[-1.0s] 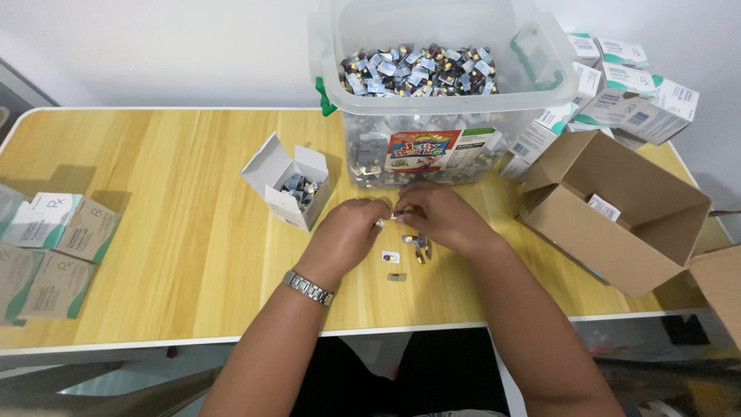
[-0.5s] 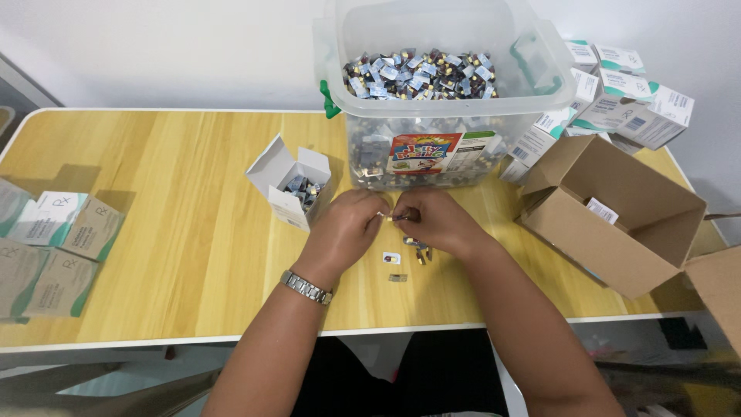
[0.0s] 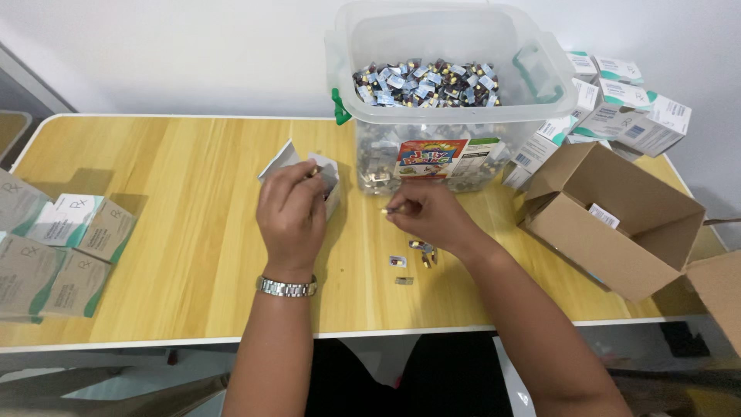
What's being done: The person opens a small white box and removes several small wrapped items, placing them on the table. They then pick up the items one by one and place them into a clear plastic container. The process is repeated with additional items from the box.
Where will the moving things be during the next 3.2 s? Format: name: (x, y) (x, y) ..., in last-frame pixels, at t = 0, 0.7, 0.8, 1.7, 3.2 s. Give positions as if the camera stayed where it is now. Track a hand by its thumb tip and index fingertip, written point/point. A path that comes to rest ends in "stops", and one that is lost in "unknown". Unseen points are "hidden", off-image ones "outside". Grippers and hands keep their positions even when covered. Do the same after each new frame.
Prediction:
capsule in a silver blister square: (398, 262) (398, 262) (398, 262) (398, 262) (390, 221)
small bunch of blister-packed capsules: (425, 251) (425, 251) (425, 251) (427, 247) (407, 230)
left hand: (318, 183)/(320, 182) (321, 187)/(325, 180) (353, 202)/(357, 198) (400, 289)/(397, 256) (392, 227)/(389, 217)
right hand: (387, 217)/(391, 213) (363, 191)/(363, 182) (410, 212)/(400, 203) (424, 268)/(414, 249) (407, 239)/(391, 212)

